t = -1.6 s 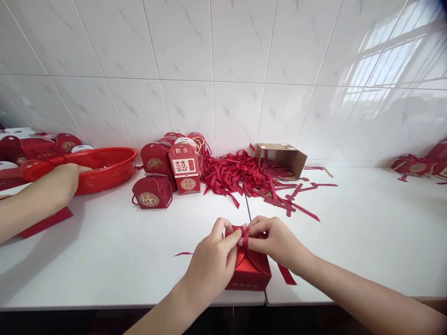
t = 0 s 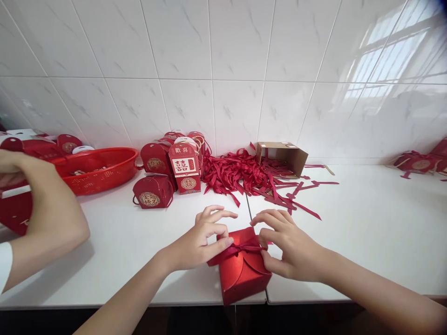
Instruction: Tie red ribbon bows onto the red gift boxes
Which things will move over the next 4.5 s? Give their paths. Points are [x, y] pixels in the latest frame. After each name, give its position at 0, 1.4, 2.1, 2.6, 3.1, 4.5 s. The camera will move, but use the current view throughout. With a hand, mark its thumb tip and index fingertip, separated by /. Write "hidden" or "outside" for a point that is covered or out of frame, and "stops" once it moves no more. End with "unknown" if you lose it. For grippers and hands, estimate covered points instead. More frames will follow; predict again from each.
shiny red gift box: [243, 267] hidden [376, 202] stops
red gift box with red cord handles: [153, 191] [156, 187] [206, 224] [220, 247] stops
red satin ribbon: [240, 248] hidden [379, 188] stops
red satin ribbon: hidden hidden hidden [238, 198] [345, 214] [296, 202]
left hand: [232, 238]/[226, 252] [172, 187]/[144, 179] [205, 238]/[186, 204] [212, 266]/[209, 216] [211, 247]/[211, 214] [209, 227]/[208, 219]

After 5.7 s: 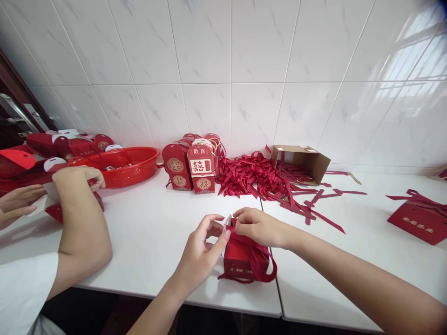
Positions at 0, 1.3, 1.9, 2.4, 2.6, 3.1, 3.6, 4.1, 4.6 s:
red satin ribbon: [257, 253] [272, 233] [251, 239] [249, 234] [248, 232] [246, 228] [246, 228] [248, 232] [257, 180]
left hand: [228, 231]/[225, 222] [232, 226]/[225, 236] [232, 231]/[219, 242] [216, 244]/[210, 259] [219, 256]/[221, 253] [198, 222]/[202, 208] [185, 198]/[185, 194] [234, 174]/[234, 167] [255, 182]/[255, 187]
right hand: [236, 230]/[247, 241] [274, 233]/[289, 232] [271, 238]/[287, 240] [281, 245]/[295, 257] [274, 259]/[278, 268] [301, 212]/[298, 213] [304, 204]/[295, 205] [286, 166]/[281, 171] [269, 171]/[267, 174]

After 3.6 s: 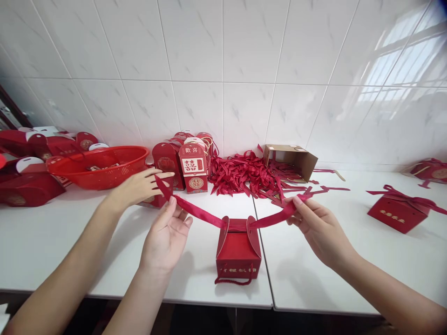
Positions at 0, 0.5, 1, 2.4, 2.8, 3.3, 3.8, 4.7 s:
red gift box with red cord handles: [238, 249] [238, 249] [238, 249] [238, 249] [242, 253] [242, 250] [242, 251] [246, 257]
red satin ribbon: [238, 225] [239, 228] [248, 178] [241, 234] [240, 235] [239, 234] [241, 237] [243, 234]
left hand: [177, 198]/[176, 194] [226, 172]/[226, 166] [246, 180]/[246, 185] [186, 233]/[185, 227] [231, 235]/[226, 223] [233, 232]/[225, 221] [217, 224]/[211, 223] [233, 238]/[247, 236]
right hand: [292, 201]/[284, 202] [274, 165]/[270, 169] [259, 169]/[257, 172] [298, 233]/[295, 231] [247, 251]/[245, 226] [250, 251]/[249, 222] [266, 241]/[278, 239] [244, 242]/[247, 247]

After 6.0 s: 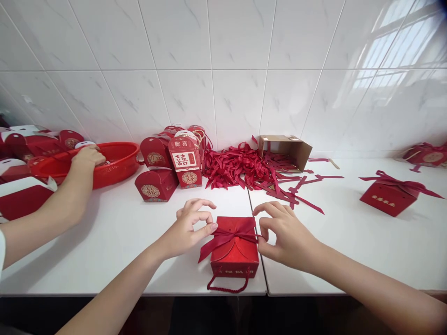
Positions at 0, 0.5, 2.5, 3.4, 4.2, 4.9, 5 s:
red gift box with red cord handles: [235, 248] [250, 257] [397, 208] stops
red gift box with gold rope handles: [185, 154] [185, 154] [234, 234] [239, 240] [237, 238] [244, 242] [243, 242]
red satin ribbon: [233, 235] [245, 242] [408, 191] stops
red satin ribbon: hidden hidden [332, 250] [295, 245] [265, 248] [280, 243] [266, 243]
left hand: [216, 223]/[209, 234] [232, 229]/[231, 229] [222, 262]/[211, 201] [239, 229]/[248, 212] [240, 206]/[247, 201] [225, 226]/[215, 203] [226, 224]/[216, 204]
right hand: [265, 237]/[269, 244] [270, 283]/[247, 252] [342, 220]/[334, 214] [263, 218]/[264, 226] [250, 209]/[239, 201] [279, 173]/[264, 189] [246, 194]/[244, 215]

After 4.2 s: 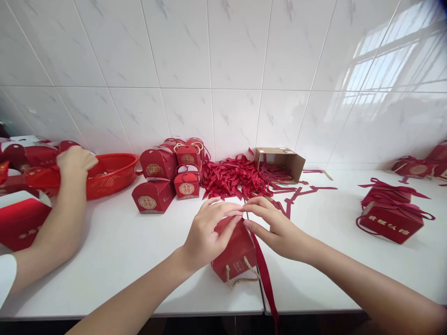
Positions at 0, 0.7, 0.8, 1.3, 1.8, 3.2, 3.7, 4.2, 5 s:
red gift box with gold rope handles: [235, 251] [241, 255] [240, 255] [238, 261] [238, 262] [240, 263] [240, 260] [243, 262] [249, 261]
red satin ribbon: [261, 261] [271, 254] [260, 255] [242, 271] [245, 272] [224, 241] [219, 237] [225, 242] [225, 242]
left hand: [237, 219]/[244, 214] [223, 239]/[213, 215] [223, 237]/[214, 216] [215, 236]/[209, 221] [206, 226]/[217, 223] [177, 206]/[176, 210] [168, 207]/[163, 211] [210, 225]/[207, 215] [213, 261]/[215, 242]
right hand: [246, 221]/[236, 213] [270, 189]/[258, 203] [242, 207]/[241, 227] [219, 231]/[234, 243] [219, 231]/[234, 241] [225, 212]/[227, 224] [231, 206]/[229, 216] [224, 213]/[225, 223] [292, 293]/[276, 292]

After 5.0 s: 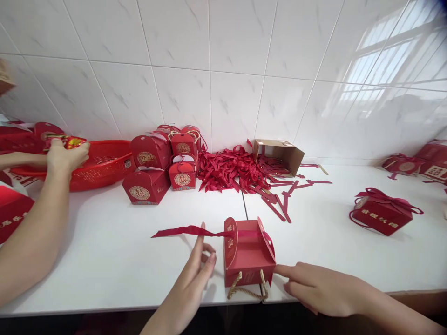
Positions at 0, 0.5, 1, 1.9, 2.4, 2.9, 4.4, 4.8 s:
red satin ribbon: [227, 234] [244, 226] [249, 229] [264, 238] [266, 241] [264, 238] [255, 201] [258, 188]
left hand: [211, 255]/[213, 234] [181, 226]/[191, 216] [196, 224]/[198, 223] [251, 144]/[255, 145] [232, 153]/[238, 150] [249, 150]/[252, 159] [245, 188]/[248, 164] [237, 183]/[233, 152]
right hand: [290, 284]/[274, 283] [301, 210]/[293, 207] [325, 198]/[314, 195] [293, 153]/[280, 156] [313, 145]/[300, 147] [289, 154]/[277, 161] [273, 199]/[252, 196] [286, 193]/[269, 186]

